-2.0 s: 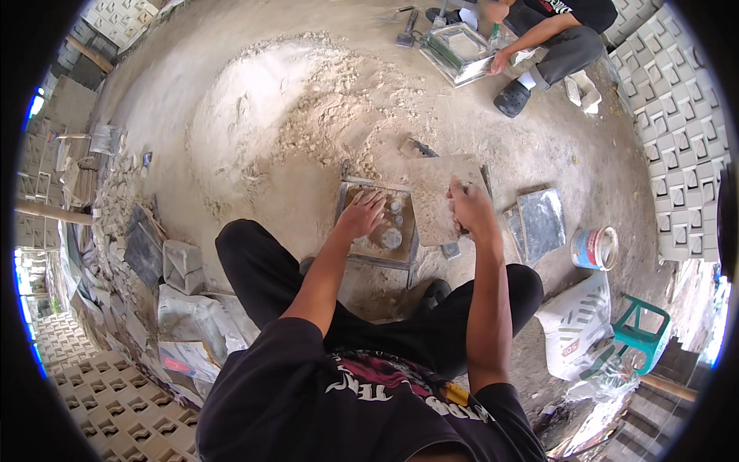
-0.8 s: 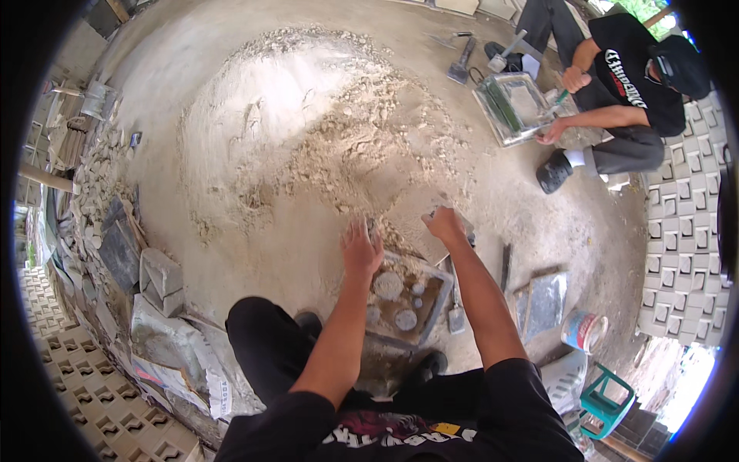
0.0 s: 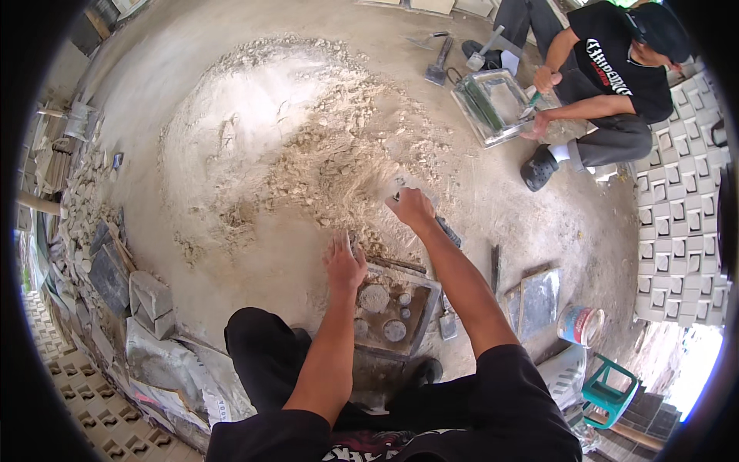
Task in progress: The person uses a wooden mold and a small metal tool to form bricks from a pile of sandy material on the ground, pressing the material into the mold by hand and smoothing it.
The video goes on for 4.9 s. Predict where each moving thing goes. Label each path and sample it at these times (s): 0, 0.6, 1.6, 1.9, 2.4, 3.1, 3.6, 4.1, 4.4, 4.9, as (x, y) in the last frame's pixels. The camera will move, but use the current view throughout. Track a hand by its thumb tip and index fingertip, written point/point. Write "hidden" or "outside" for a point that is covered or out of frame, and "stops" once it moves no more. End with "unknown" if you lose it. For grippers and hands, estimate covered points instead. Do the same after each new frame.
flat rectangular scoop plate: (389, 206) (419, 230) (449, 320) (465, 321) (503, 340) (490, 341) (480, 325) (442, 247) (393, 206) (398, 211)
left hand: (359, 248)/(344, 230) (357, 245)/(343, 230) (406, 313)/(406, 289) (413, 310)/(414, 287) (405, 339)/(408, 317) (389, 353)/(405, 337) (362, 308)/(361, 299) (365, 240)/(355, 220) (362, 247)/(357, 229) (362, 244)/(356, 230)
right hand: (388, 202)/(401, 200) (423, 222)/(433, 221) (424, 330)/(429, 318) (440, 325)/(443, 313) (495, 338)/(508, 325) (488, 339)/(499, 331) (475, 323)/(488, 314) (438, 244)/(455, 238) (389, 200)/(403, 195) (394, 193)/(412, 193)

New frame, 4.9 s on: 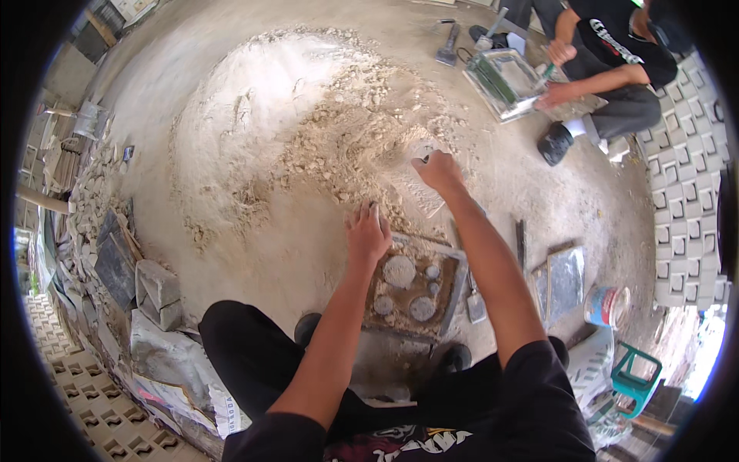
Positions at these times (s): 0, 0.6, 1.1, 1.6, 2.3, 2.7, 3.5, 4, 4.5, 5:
flat rectangular scoop plate: (418, 181) (462, 295) (454, 306) (449, 270) (530, 278) (525, 285) (515, 285) (523, 292) (526, 294) (517, 290)
left hand: (383, 219)/(376, 205) (391, 254)/(384, 230) (397, 303)/(401, 276) (383, 296)/(385, 275) (404, 311)/(403, 285) (389, 310)/(396, 301) (396, 323)/(395, 301) (401, 310)/(402, 286) (417, 309)/(413, 269) (397, 294)/(384, 251)
right hand: (414, 162)/(431, 164) (449, 293)/(463, 284) (440, 303)/(448, 289) (439, 297)/(437, 296) (516, 291)/(520, 281) (521, 290)/(530, 277) (516, 284)/(528, 272) (525, 292)/(537, 282) (528, 294)/(540, 284) (520, 290)/(532, 279)

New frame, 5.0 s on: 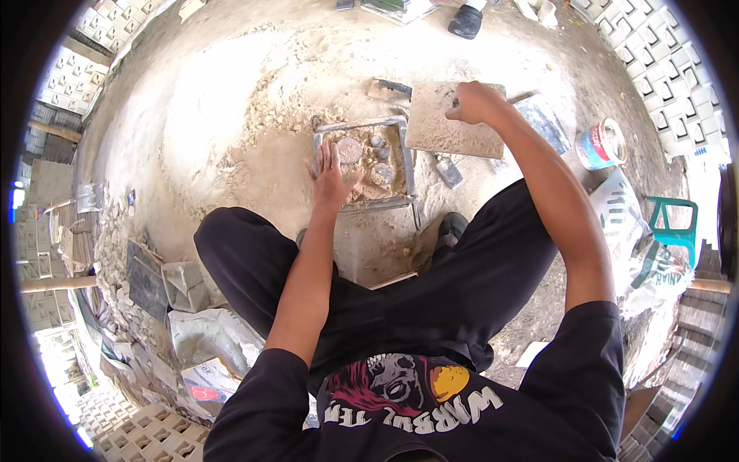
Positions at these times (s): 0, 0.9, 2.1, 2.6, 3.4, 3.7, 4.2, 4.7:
flat rectangular scoop plate: (455, 120) (429, 122) (441, 123) (454, 125) (431, 121) (447, 120) (440, 119) (452, 113)
left hand: (364, 179)/(335, 143) (348, 195)/(304, 162) (368, 167)/(331, 125) (375, 151)/(335, 119) (387, 179)/(370, 164) (375, 179)/(371, 172) (364, 157)/(358, 153) (353, 123)/(349, 116)
right hand: (454, 116)/(466, 107) (432, 116)/(443, 105) (445, 122)/(457, 114) (456, 128)/(468, 118) (427, 122)/(438, 110) (441, 122)/(451, 111) (433, 119)/(445, 109) (451, 98)/(456, 99)

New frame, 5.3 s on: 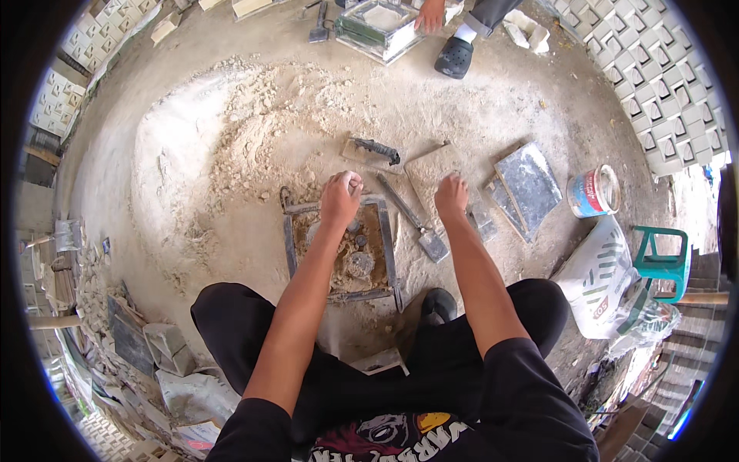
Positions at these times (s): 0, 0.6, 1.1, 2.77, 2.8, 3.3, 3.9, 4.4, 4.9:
flat rectangular scoop plate: (435, 177) (430, 190) stops
metal tamping tool with block head: (413, 219) (412, 190) (415, 209) (407, 261) (408, 263) (408, 274) (395, 285) (396, 289) (400, 288)
left hand: (358, 186)/(358, 181) (332, 198)/(326, 180) (328, 205)/(323, 177) (344, 247)/(328, 215) (346, 246)/(330, 215) (345, 246)/(326, 219) (351, 243)/(331, 221) (343, 243)/(324, 211) (342, 238)/(323, 206)
right hand: (441, 182)/(446, 178) (398, 181)/(407, 170) (410, 110)/(414, 146) (404, 216)/(402, 246) (405, 214)/(403, 244) (401, 235)/(400, 261) (390, 251)/(391, 276) (384, 243)/(387, 275) (390, 242)/(392, 272)

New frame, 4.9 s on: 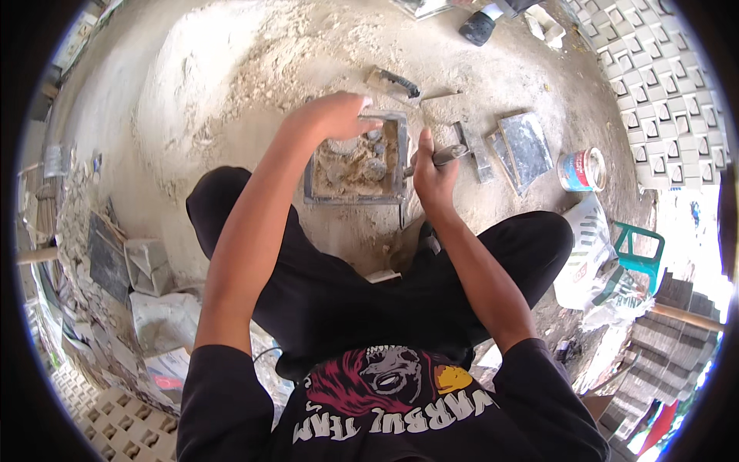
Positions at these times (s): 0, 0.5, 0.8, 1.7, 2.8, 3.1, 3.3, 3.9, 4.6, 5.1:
metal tamping tool with block head: (433, 161) (421, 146) (416, 134) (420, 94) (421, 96) (412, 99) (410, 99) (409, 102) (412, 111) (405, 95)
left hand: (379, 124)/(361, 101) (369, 125)/(352, 104) (375, 130)/(359, 111) (361, 111)/(346, 90) (360, 107)/(336, 88) (363, 105)/(335, 94) (360, 103)/(334, 92) (352, 105)/(343, 87) (351, 97)/(340, 82) (343, 87)/(328, 73)
right hand: (421, 133)/(416, 164) (415, 119)/(412, 148) (418, 104)/(411, 129) (429, 65)/(420, 90) (423, 61)/(414, 89) (415, 55)/(408, 85) (412, 58)/(406, 89) (409, 58)/(407, 91) (417, 66)/(409, 95) (397, 60)/(393, 82)

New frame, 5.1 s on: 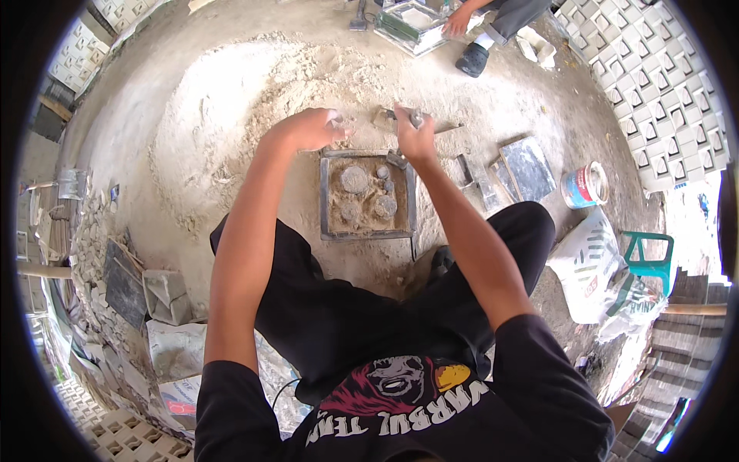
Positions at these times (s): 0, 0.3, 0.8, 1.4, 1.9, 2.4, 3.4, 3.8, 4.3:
metal tamping tool with block head: (408, 137) (412, 137) (413, 145) (415, 149) (411, 150) (415, 167) (414, 180) (421, 186) (426, 202)
left hand: (352, 134)/(337, 121) (344, 136)/(331, 124) (346, 141)/(330, 129) (345, 141)/(332, 125) (347, 142)/(333, 127) (349, 141)/(334, 119) (355, 145)/(341, 124) (361, 149)/(349, 128) (368, 148)/(355, 127)
right hand: (398, 105)/(396, 126) (405, 113)/(408, 126) (418, 111)/(413, 125) (410, 113)/(406, 124) (406, 106)/(405, 134) (417, 116)/(412, 147) (413, 142)/(414, 167) (423, 153)/(420, 182) (424, 164)/(423, 195)

